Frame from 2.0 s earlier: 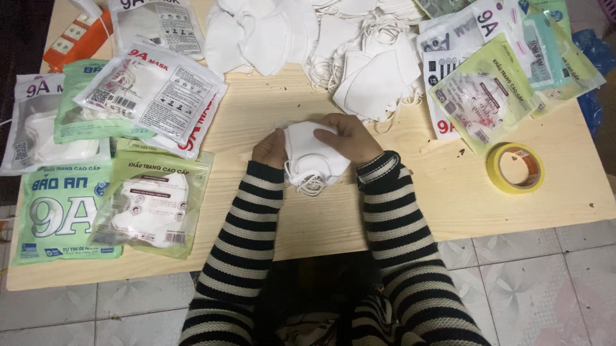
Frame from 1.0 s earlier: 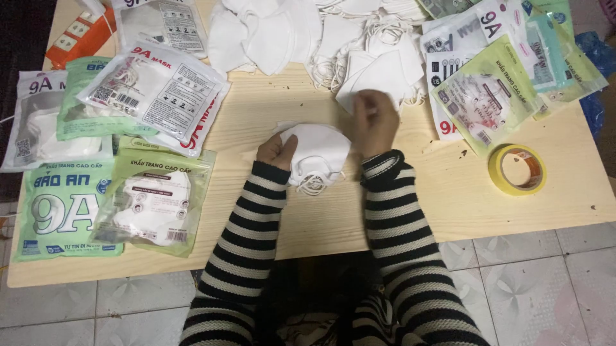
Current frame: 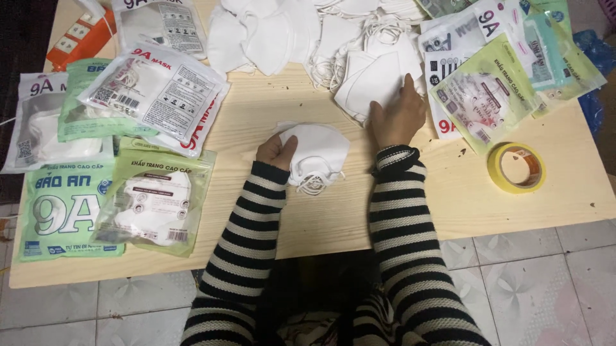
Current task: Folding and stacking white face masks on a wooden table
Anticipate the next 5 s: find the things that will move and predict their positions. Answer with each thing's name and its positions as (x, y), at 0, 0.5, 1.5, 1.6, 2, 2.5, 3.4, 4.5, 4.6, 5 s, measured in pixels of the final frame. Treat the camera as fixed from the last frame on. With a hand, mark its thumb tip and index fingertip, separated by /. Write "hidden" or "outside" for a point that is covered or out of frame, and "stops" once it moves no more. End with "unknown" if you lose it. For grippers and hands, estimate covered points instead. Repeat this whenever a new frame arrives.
stack of white face masks: (316, 155) (315, 155) (311, 167) (311, 168) (309, 156) (312, 153) (312, 154) (311, 163) stops
white face mask: (373, 83) (371, 85) (317, 127) (319, 128) (307, 144) hidden hidden hidden hidden hidden
white face mask: hidden hidden (370, 84) (370, 84) (370, 84) (361, 91) (344, 104) (316, 139) (318, 139) (325, 135)
right hand: (376, 103)/(409, 75) (382, 97)/(407, 78) (333, 108)/(335, 105) (337, 106)/(338, 104) (311, 129)/(315, 125) (370, 106)/(395, 81) (375, 92)/(376, 93) (322, 114)/(333, 99) (316, 129)/(335, 93) (347, 104)/(352, 98)

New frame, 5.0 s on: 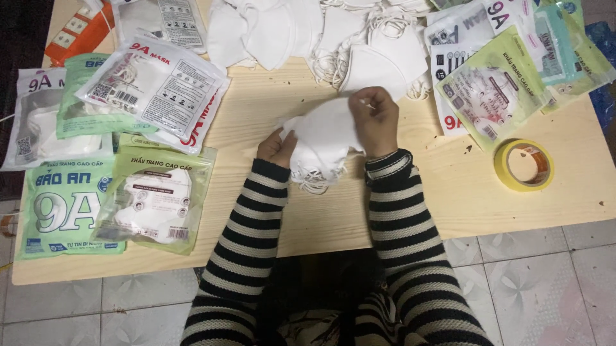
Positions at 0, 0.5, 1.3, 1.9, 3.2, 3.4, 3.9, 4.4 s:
stack of white face masks: (313, 161) (313, 151) (319, 145) (321, 145) (322, 154) (322, 154) (310, 146) (312, 144)
white face mask: (327, 130) (312, 138) hidden hidden hidden hidden hidden hidden
white face mask: (373, 71) (373, 71) (377, 73) (383, 79) (343, 137) (340, 136) (350, 111) (318, 133)
left hand: (292, 125)/(291, 123) (275, 120)/(280, 124) (294, 136)/(282, 104) (298, 142)/(304, 129) (292, 137)/(295, 123) (284, 139)/(272, 111) (267, 124)/(265, 117) (279, 138)/(279, 129)
right hand: (350, 98)/(355, 92) (334, 112)/(338, 104) (380, 93)/(417, 72) (391, 91)/(404, 81) (341, 122)/(342, 105) (337, 127)/(340, 108) (358, 110)/(366, 102) (347, 110)/(347, 108)

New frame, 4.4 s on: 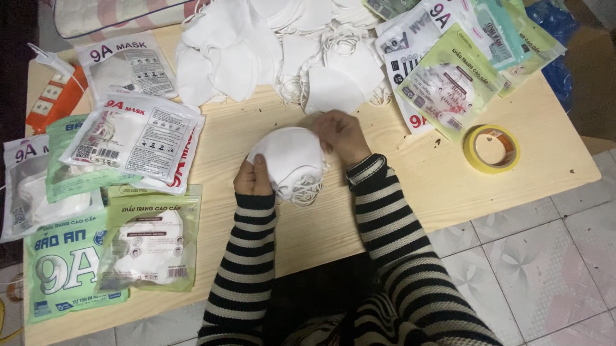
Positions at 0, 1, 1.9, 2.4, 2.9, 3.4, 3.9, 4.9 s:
white face mask: (332, 89) (309, 137) hidden hidden hidden hidden hidden hidden
white face mask: hidden (348, 78) (346, 79) (342, 81) (329, 115) (328, 116) (329, 117) (321, 139)
left hand: (258, 162)/(257, 153) (259, 156)/(258, 153) (264, 154)/(261, 150) (260, 153)/(263, 147) (264, 153)/(259, 149) (263, 153)/(260, 148) (268, 156)/(263, 148) (271, 156)/(269, 148)
right hand: (315, 126)/(315, 124) (319, 120)/(322, 111) (341, 108)/(351, 78) (369, 91)/(365, 81) (345, 104)/(355, 92) (342, 122)/(349, 113) (341, 121)/(348, 116) (332, 111)/(333, 106)

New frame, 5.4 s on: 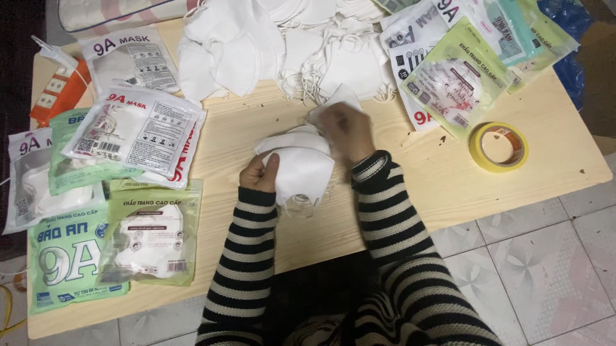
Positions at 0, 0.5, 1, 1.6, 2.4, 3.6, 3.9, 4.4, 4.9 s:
white face mask: (339, 102) (334, 117) (338, 113) (357, 134) (299, 166) hidden hidden hidden hidden
white face mask: hidden hidden hidden (335, 112) (335, 112) (335, 112) (333, 114) (333, 109) (285, 155)
left hand: (273, 156)/(274, 150) (269, 154)/(273, 146) (268, 153)/(271, 145) (272, 156)/(275, 151) (267, 153)/(276, 151) (274, 152)/(273, 152) (265, 153)/(265, 155) (269, 155)/(264, 151) (265, 159)/(260, 141)
right hand: (320, 117)/(318, 114) (348, 115)/(356, 106) (361, 94)/(361, 93) (336, 120)/(333, 115) (295, 155)/(293, 143) (321, 117)/(318, 114) (341, 129)/(358, 108) (348, 104)/(352, 98) (295, 152)/(290, 139)

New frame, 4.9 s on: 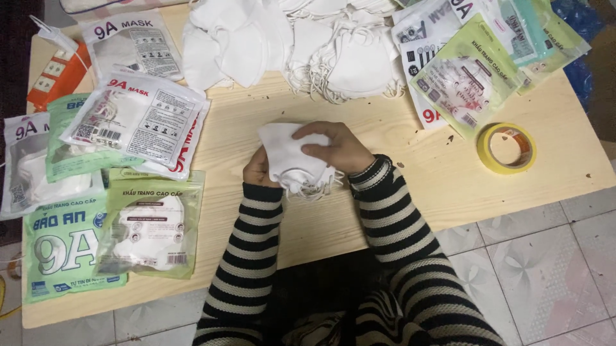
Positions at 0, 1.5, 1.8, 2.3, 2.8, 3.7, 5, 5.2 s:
stack of white face masks: (300, 165) (337, 99) (342, 94) stops
small bunch of white face masks: hidden (289, 158) (293, 163) (289, 169) (295, 169) (297, 167) (290, 167) (301, 169)
white face mask: hidden hidden (336, 102) (312, 134) (295, 163) (297, 163) hidden hidden
white face mask: hidden hidden hidden (349, 104) (349, 104) (349, 104) (316, 136) (300, 161)
left hand: (267, 153)/(262, 135) (260, 146)/(258, 141) (261, 144)/(265, 135) (255, 145)/(261, 136) (268, 146)/(274, 139) (269, 142)/(276, 142) (262, 139)/(266, 134) (270, 145)/(277, 141)
right hand: (300, 147)/(294, 134) (342, 110)/(361, 70) (343, 107)/(351, 83) (314, 115)/(319, 105) (290, 145)/(292, 136) (293, 138)/(297, 134) (320, 121)/(322, 111) (295, 145)/(296, 135)

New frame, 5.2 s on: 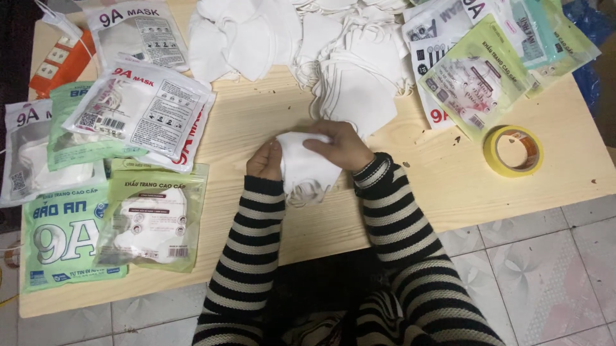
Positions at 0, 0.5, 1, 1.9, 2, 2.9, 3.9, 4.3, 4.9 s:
small bunch of white face masks: (306, 167) (306, 168) (296, 157) (297, 155) (298, 155) (312, 181) (306, 164) (305, 159) (302, 156)
white face mask: (307, 160) (307, 160) (297, 148) (298, 144) (301, 141) (314, 183) hidden hidden hidden
left hand: (276, 142)/(283, 138) (280, 142)/(287, 138) (266, 140)/(271, 134) (268, 141)/(275, 140) (270, 139)/(278, 139) (292, 150)/(299, 155) (278, 142)/(286, 152) (274, 148)/(278, 153) (276, 142)/(278, 143)
right hand: (302, 143)/(302, 133) (303, 141)/(304, 135) (308, 132)/(311, 127) (313, 118)/(307, 120) (323, 112)/(317, 115) (299, 164)/(297, 143) (305, 137)/(308, 128) (324, 115)/(330, 105) (349, 113)/(369, 81)

